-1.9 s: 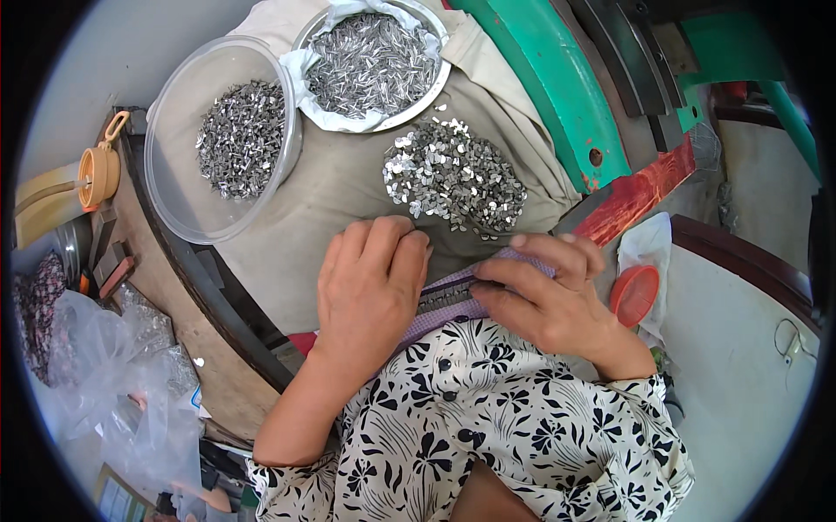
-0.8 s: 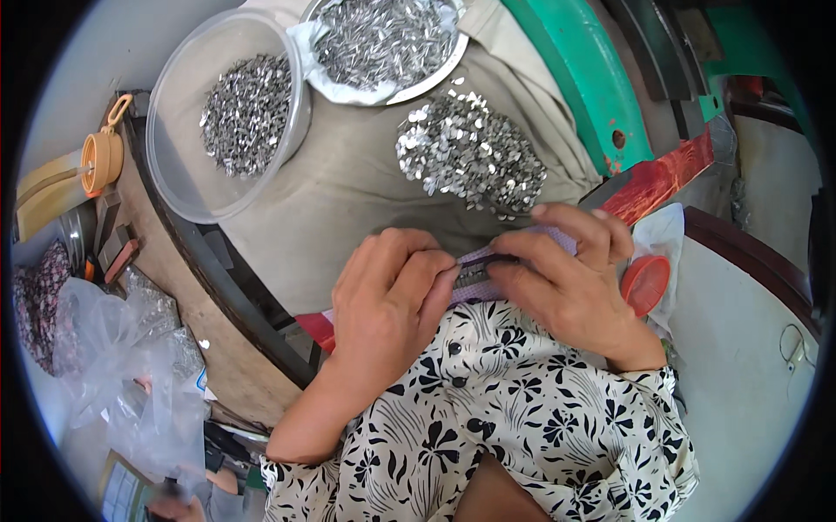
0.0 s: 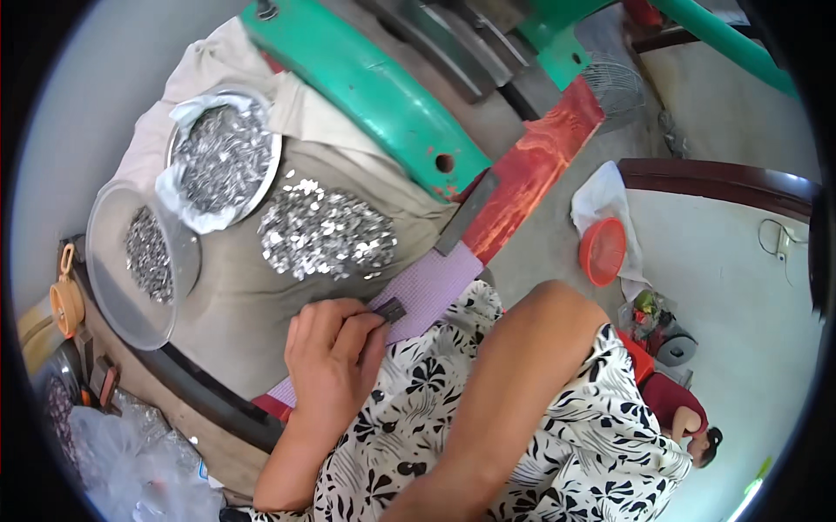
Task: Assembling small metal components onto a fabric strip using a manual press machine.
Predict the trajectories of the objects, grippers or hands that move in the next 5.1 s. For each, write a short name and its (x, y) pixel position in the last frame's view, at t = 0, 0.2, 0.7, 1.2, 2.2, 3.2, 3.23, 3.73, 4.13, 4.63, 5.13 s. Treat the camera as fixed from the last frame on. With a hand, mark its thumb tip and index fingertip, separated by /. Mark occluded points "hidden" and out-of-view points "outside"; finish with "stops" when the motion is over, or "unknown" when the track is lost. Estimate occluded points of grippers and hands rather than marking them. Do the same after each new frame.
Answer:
slotted dark metal jig bar: (371, 322) (367, 322) (386, 316) (382, 316) (340, 322) stops
pinch of small metal pins: hidden hidden hidden hidden hidden hidden hidden (238, 181) (220, 152) (232, 149) (211, 133)
left hand: (377, 331)/(373, 324) (377, 330)/(371, 320) (379, 340)/(377, 322) (385, 342)/(369, 321) (319, 357)/(303, 339) (331, 350)/(295, 331) (326, 349)/(287, 330) (216, 302)/(189, 292) (223, 183)/(199, 158) (215, 163)/(214, 156) (203, 154)/(205, 148)
right hand: outside (532, 452)/(535, 470) (582, 502)/(581, 513) (419, 326)/(401, 317) (385, 312)/(366, 294) (258, 175)/(250, 163) (256, 174)/(248, 162) (246, 177)/(249, 165) (221, 152)/(230, 152) (229, 135)/(231, 150) (210, 137)/(214, 143)

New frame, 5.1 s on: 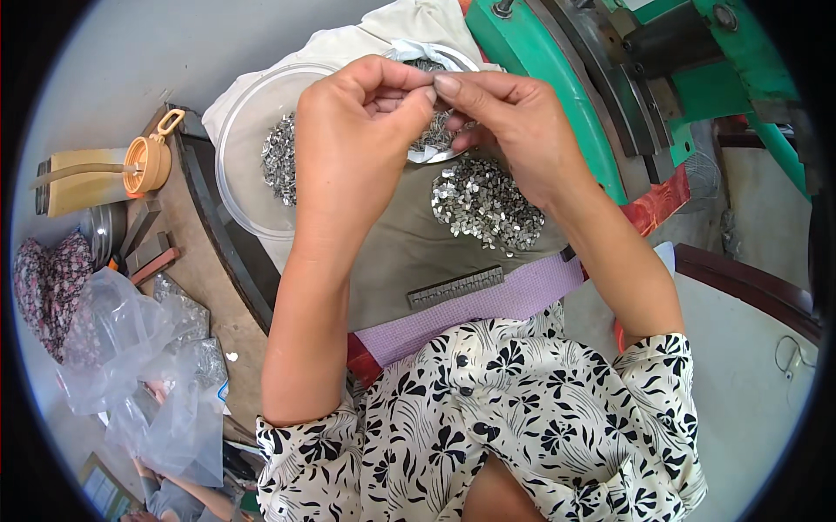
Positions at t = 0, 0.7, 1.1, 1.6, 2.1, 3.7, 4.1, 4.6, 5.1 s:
slotted dark metal jig bar: (456, 287) (456, 287) (456, 287) (462, 285) (448, 292) (437, 296) (437, 294) (443, 291) hidden
pinch of small metal pins: (432, 82) (404, 119) (432, 263) (431, 254) (434, 269) (417, 295) (427, 288) (437, 284) (460, 279)
left hand: (421, 95)/(417, 92) (392, 191)/(390, 148) (407, 324)/(396, 302) (452, 317)/(477, 285) (414, 323)/(400, 297) (414, 318)/(409, 304) stops
right hand: (438, 86)/(421, 92) (416, 118)/(415, 108) (443, 268)/(443, 259) (441, 256)/(440, 245) (443, 272)/(442, 263) (431, 293)/(436, 282) (436, 294)/(439, 280) (444, 291)/(457, 276) (468, 285)/(475, 271)

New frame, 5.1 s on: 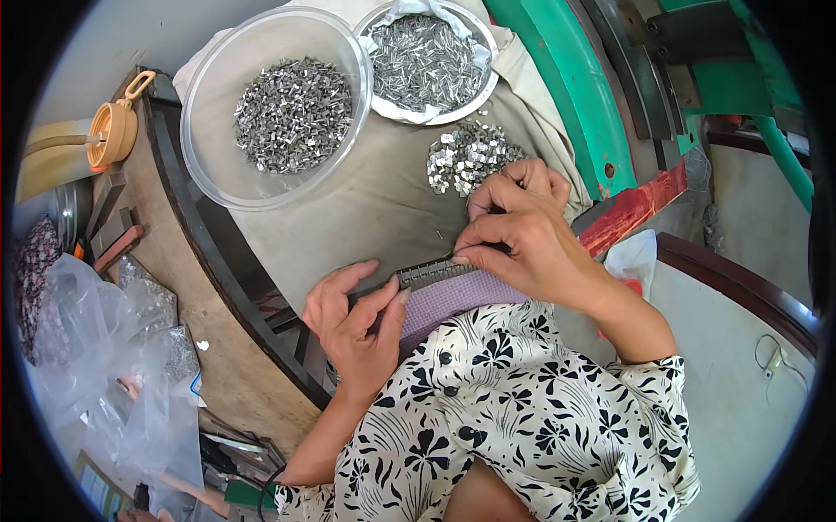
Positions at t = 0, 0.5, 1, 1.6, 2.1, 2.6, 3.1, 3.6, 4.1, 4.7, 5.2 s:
pinch of small metal pins: (455, 257) (434, 260) (448, 260) (462, 246) (455, 253) (470, 250) hidden hidden hidden hidden hidden
right hand: (463, 264)/(471, 249) (444, 268)/(456, 250) (460, 264)/(468, 252) (468, 258)/(475, 246) (463, 259)/(472, 246) (481, 259)/(483, 244) (478, 218)/(475, 201) (498, 210)/(491, 192) (481, 217)/(476, 203) (459, 236)/(453, 230) (497, 247)/(501, 242)

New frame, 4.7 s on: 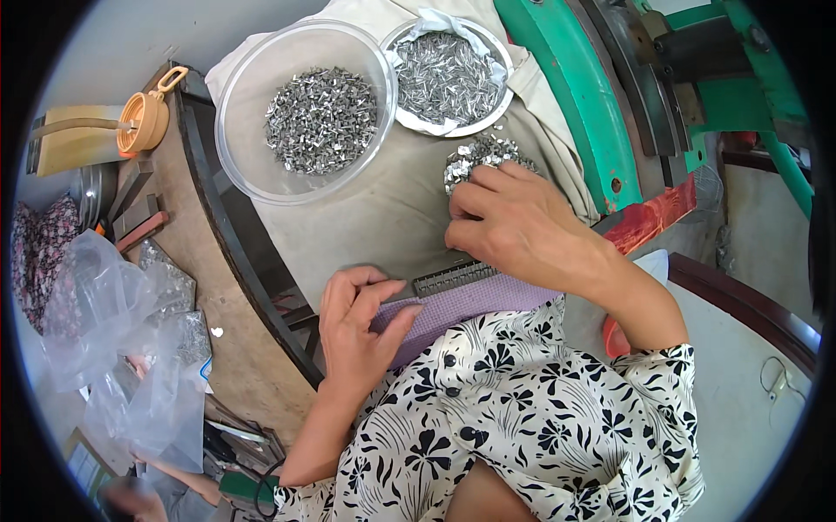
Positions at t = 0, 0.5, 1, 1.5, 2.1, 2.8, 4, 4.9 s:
slotted dark metal jig bar: (458, 277) (461, 277) (461, 278) (457, 301) (458, 302) (462, 303) (472, 275) (472, 275)
left hand: (413, 315)/(395, 288) (418, 310)/(403, 286) (420, 311)/(407, 290) (424, 334)/(413, 319) (418, 333)/(413, 319) (421, 334)/(414, 323) (408, 296)/(401, 274) (458, 220)/(460, 209)
right hand: (470, 244)/(465, 239) (506, 256)/(510, 252) (500, 259)/(503, 251) (474, 271)/(479, 264) (485, 263)/(487, 254) (490, 257)/(491, 248) (528, 240)/(525, 234) (505, 238)/(502, 221)

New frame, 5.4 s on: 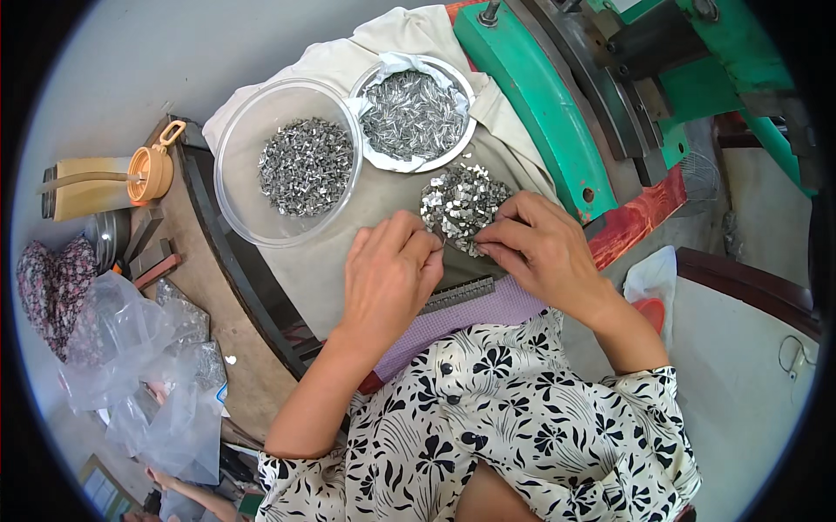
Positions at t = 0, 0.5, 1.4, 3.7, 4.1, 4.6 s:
slotted dark metal jig bar: (452, 295) (452, 295) (452, 295) (450, 316) (502, 288) (679, 185)
plain flat dark metal bar: (586, 233) (586, 233) (586, 233) (451, 310) (496, 280) (645, 173)
left hand: (433, 256)/(430, 250) (428, 274)/(426, 259) (373, 315)/(368, 292) (408, 339)/(404, 318) (432, 293)/(440, 268) (621, 135)/(639, 125)
right hand: (490, 250)/(489, 238) (454, 258)/(450, 247) (489, 281)/(496, 270) (488, 319)/(489, 295) (520, 290)/(530, 270) (659, 213)/(673, 204)

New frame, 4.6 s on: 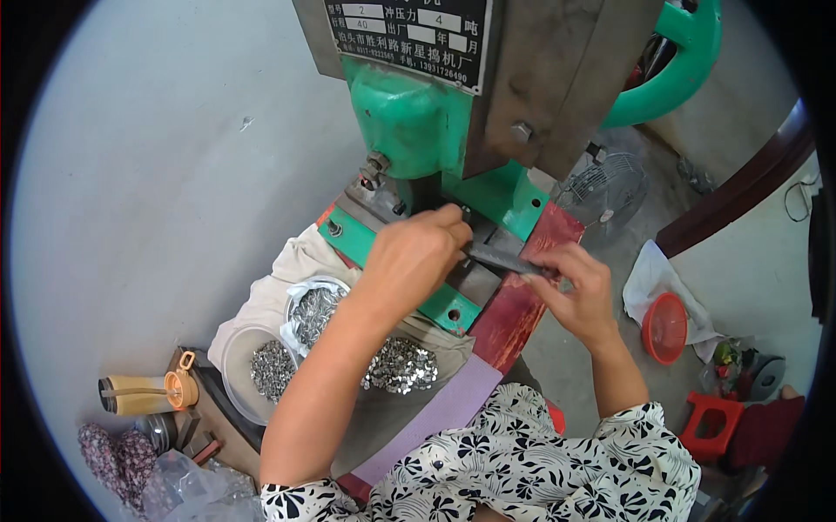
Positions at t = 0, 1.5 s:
slotted dark metal jig bar: (502, 264) (466, 246)
plain flat dark metal bar: (502, 257) (470, 244)
left hand: (451, 255)/(460, 237) (469, 303)/(469, 262)
right hand: (528, 279)/(536, 263) (473, 210)/(470, 205)

